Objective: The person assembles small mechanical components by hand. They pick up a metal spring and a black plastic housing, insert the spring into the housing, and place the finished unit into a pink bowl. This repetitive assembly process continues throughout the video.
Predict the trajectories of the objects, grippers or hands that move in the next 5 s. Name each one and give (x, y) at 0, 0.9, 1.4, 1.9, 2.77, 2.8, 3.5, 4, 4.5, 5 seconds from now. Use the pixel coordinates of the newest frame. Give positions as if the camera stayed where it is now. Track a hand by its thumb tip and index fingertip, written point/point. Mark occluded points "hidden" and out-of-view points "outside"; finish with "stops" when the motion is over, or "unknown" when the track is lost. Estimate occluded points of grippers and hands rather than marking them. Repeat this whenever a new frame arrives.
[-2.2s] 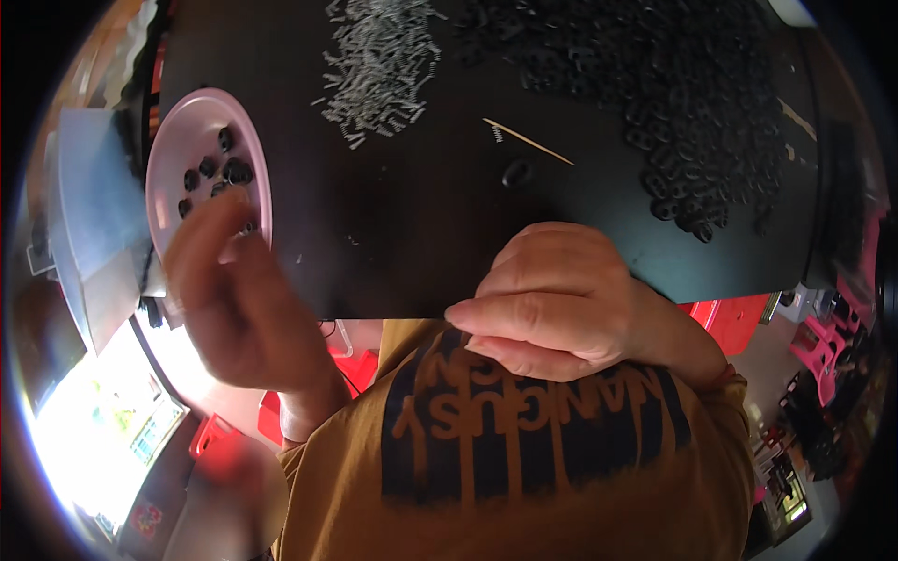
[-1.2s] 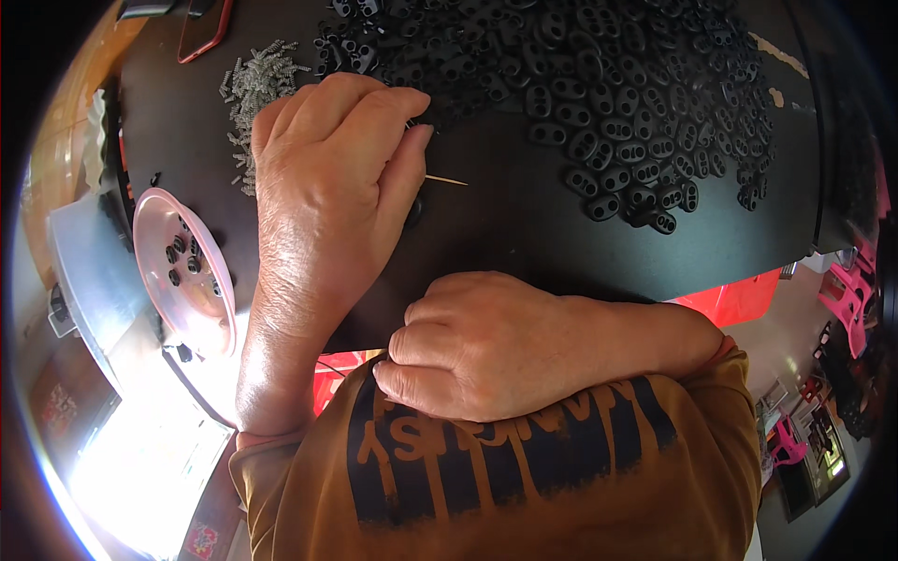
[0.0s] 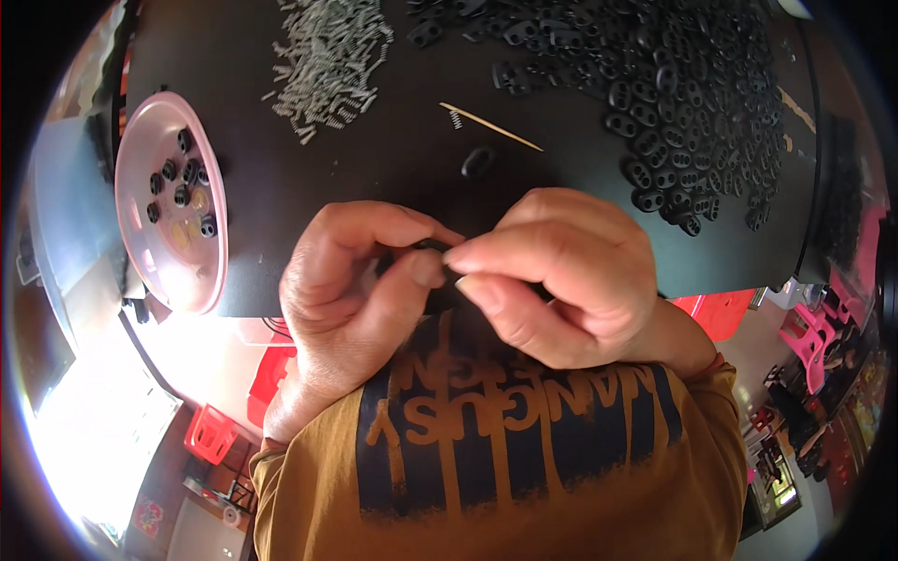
black plastic plunger insert: (438, 252) (427, 232) (412, 233) (421, 230) (402, 248) (402, 249) (406, 243) hidden hidden hidden
small metal spring: (455, 119) (455, 119) hidden hidden hidden hidden (439, 227) (426, 214) hidden hidden
left hand: (429, 260)/(422, 205) (423, 251)/(408, 219) (416, 251)/(392, 233) (411, 248)/(396, 234) (405, 267)/(404, 233) (406, 267)/(403, 234) (405, 261)/(407, 232) (224, 314)/(238, 318) (202, 255)/(188, 230) (199, 235)/(195, 212)
right hand: (468, 278)/(475, 258) (480, 218)/(459, 197) (524, 130)/(494, 116) (493, 105)/(479, 96) (474, 230)/(457, 211) (471, 231)/(454, 212) (476, 239)/(466, 213) (459, 225)/(451, 208) (449, 288)/(411, 281) (442, 281)/(404, 276)

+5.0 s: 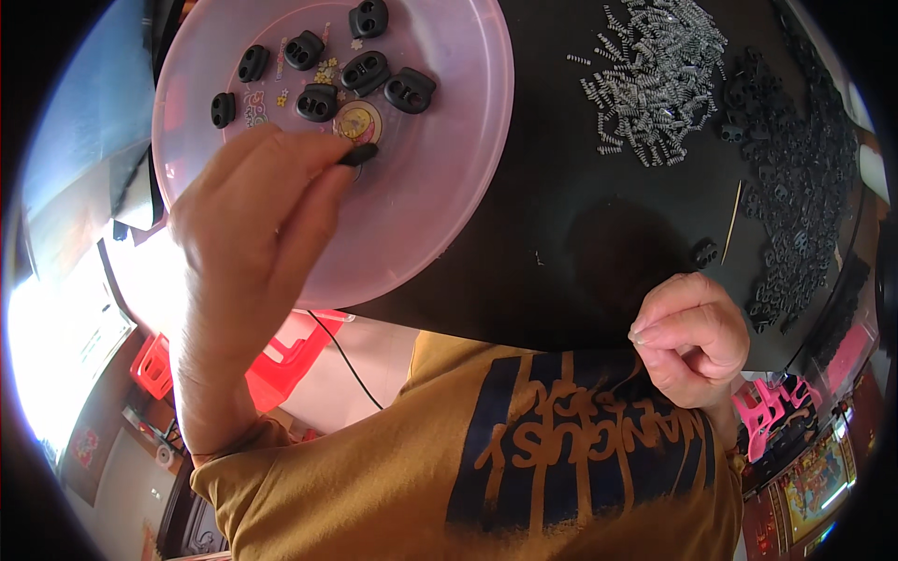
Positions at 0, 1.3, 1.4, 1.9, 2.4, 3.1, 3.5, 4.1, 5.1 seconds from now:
black plastic plunger insert: hidden (657, 317) (694, 289) (782, 328) (769, 299) (764, 304) (752, 312) (740, 317) (756, 316)
small metal spring: hidden (752, 317) (764, 332) (775, 320) (785, 309) (772, 316) (763, 330) hidden (764, 331)
left hand: (318, 177)/(334, 140) (671, 340)/(688, 273) (698, 314)/(726, 254) (793, 340)/(807, 233) (762, 320)/(777, 274) (766, 311)/(761, 290) (751, 315)/(753, 299) (727, 322)/(741, 309) (751, 327)/(755, 287)
right hand: (641, 339)/(645, 338) (747, 330)/(764, 314) (759, 342)/(776, 329) (783, 335)/(794, 314) (777, 329)/(794, 317) (769, 330)/(795, 302) (759, 339)/(791, 314) (752, 340)/(776, 320) (758, 338)/(786, 338)

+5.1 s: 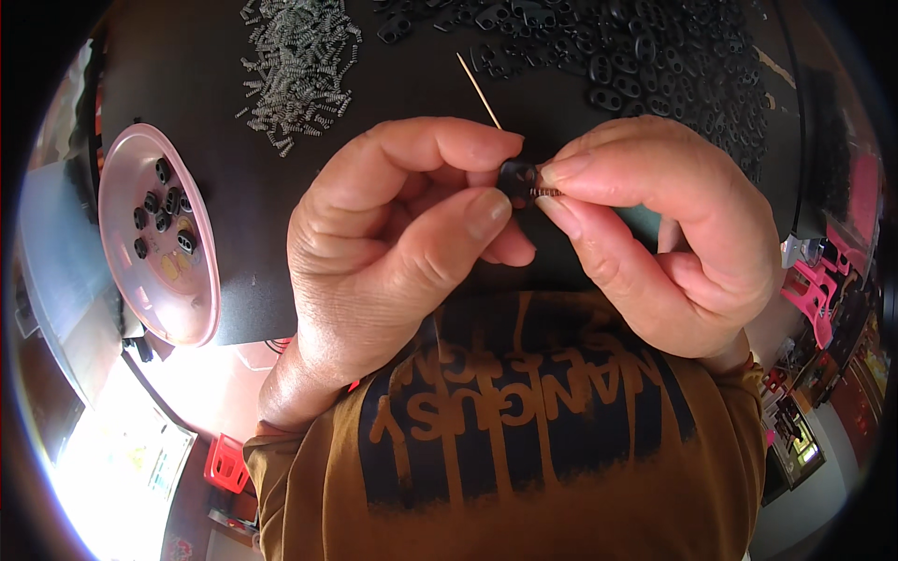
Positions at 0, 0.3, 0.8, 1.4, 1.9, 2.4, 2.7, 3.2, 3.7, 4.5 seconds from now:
black plastic plunger insert: (516, 180) (515, 187) (471, 201) (401, 204) (415, 213) (439, 205) (470, 192) (497, 188) (495, 181) (513, 202)
small metal spring: (544, 191) (539, 200) (496, 209) (422, 213) (440, 223) (464, 216) (498, 198) (521, 189) (517, 183) (529, 182)
black oval plastic housing: hidden hidden hidden (646, 171) (630, 145) (589, 182) (573, 175) (559, 184) (550, 173) (529, 181)
left hand: (495, 198)/(494, 146) (495, 213)/(489, 162) (449, 216)/(450, 168) (392, 225)/(396, 173) (403, 229)/(411, 183) (417, 203)/(432, 180) (443, 176)/(456, 170) (471, 172)/(484, 155) (464, 170)/(474, 147) (495, 259)/(490, 126)
right hand: (579, 205)/(572, 176) (572, 210)/(567, 181) (542, 229)/(538, 192) (662, 203)/(677, 196) (635, 163)/(652, 153) (604, 208)/(596, 146) (613, 181)/(545, 115) (583, 218)/(551, 124) (565, 213)/(558, 134) (527, 237)/(519, 119)

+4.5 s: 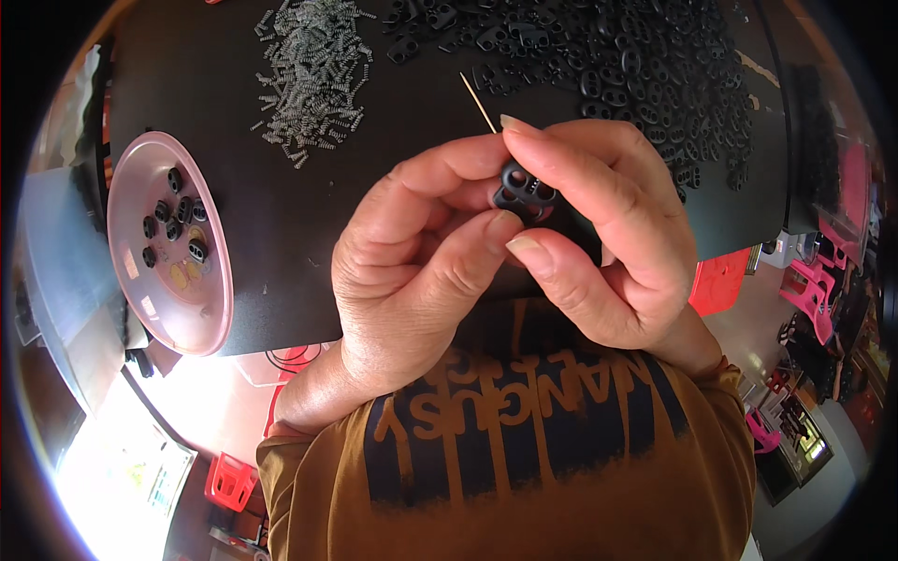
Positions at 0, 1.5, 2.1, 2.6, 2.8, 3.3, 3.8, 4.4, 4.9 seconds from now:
black plastic plunger insert: (516, 205) (511, 192) (510, 193) (507, 192) (410, 223) hidden hidden hidden hidden
small metal spring: (530, 187) (519, 167) (515, 172) (513, 180) hidden hidden hidden hidden hidden
black oval plastic housing: (530, 185) (519, 165) (514, 175) (511, 179) (420, 216) hidden hidden hidden hidden
black plastic plunger insert: hidden hidden hidden hidden hidden (500, 77) (500, 77) (519, 81) (536, 86)
left hand: (503, 256)/(494, 138) (483, 221)/(479, 130) (491, 245)/(480, 155) (485, 231)/(477, 163) (380, 255)/(371, 189) (269, 240)/(236, 201) (466, 187)/(471, 159) (472, 104)/(493, 74) (518, 96)/(525, 75)
right hand: (530, 237)/(521, 131) (527, 218)/(507, 123) (533, 213)/(499, 132) (530, 219)/(498, 147) (529, 256)/(525, 146) (539, 267)/(535, 244) (533, 252)/(536, 226) (533, 246)/(534, 228) (573, 222)/(573, 186)

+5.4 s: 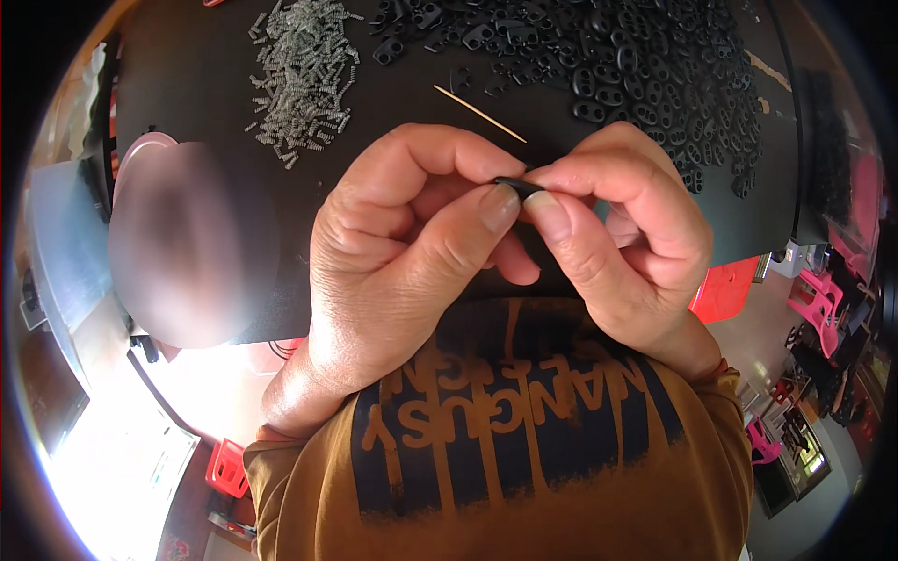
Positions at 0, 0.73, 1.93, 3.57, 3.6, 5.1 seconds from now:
black plastic plunger insert: (516, 187) (405, 231) hidden (346, 225) (347, 226) (320, 225)
small metal spring: hidden hidden hidden (355, 224) (356, 224) (334, 222)
left hand: (499, 201)/(504, 166) (414, 259)/(424, 204) (421, 297)/(439, 272) (343, 241)/(346, 191) (343, 241)/(347, 192) (314, 239)/(312, 190)
right hand: (546, 209)/(544, 186) (450, 194)/(454, 192) (385, 124)/(371, 114) (379, 226)/(361, 192) (380, 227)/(362, 193) (588, 169)/(587, 151)

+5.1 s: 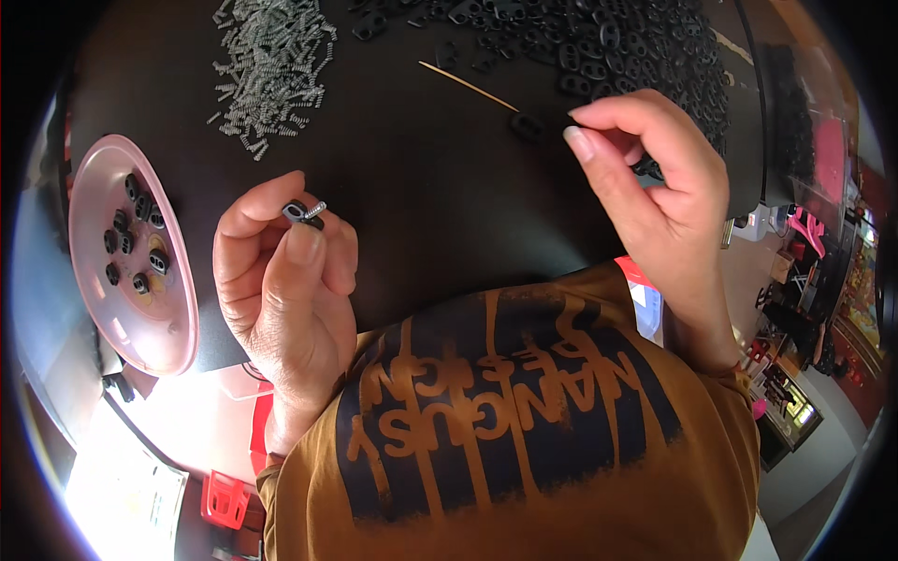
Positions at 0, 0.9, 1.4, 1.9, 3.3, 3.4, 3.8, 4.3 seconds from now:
black plastic plunger insert: (300, 215) (380, 196) (396, 182) (397, 183) (412, 181) (414, 182) (421, 191) (423, 194)
small metal spring: (316, 210) (400, 189) (405, 165) (409, 167) (418, 149) (418, 150) (424, 160) hidden
black oval plastic housing: hidden (471, 143) (416, 137) (427, 128) (418, 149) (418, 150) (424, 161) (424, 183)
left hand: (295, 232)/(288, 176) (373, 213)/(374, 163) (383, 196)/(381, 168) (383, 196)/(376, 164) (408, 226)/(381, 118) (410, 234)/(382, 123) (424, 280)/(402, 157) (426, 255)/(402, 176)
right hand: (583, 139)/(583, 120) (494, 161)/(456, 106) (462, 105)/(433, 99) (481, 99)/(456, 88) (447, 207)/(416, 118) (443, 214)/(412, 118) (456, 228)/(415, 124) (460, 214)/(413, 151)

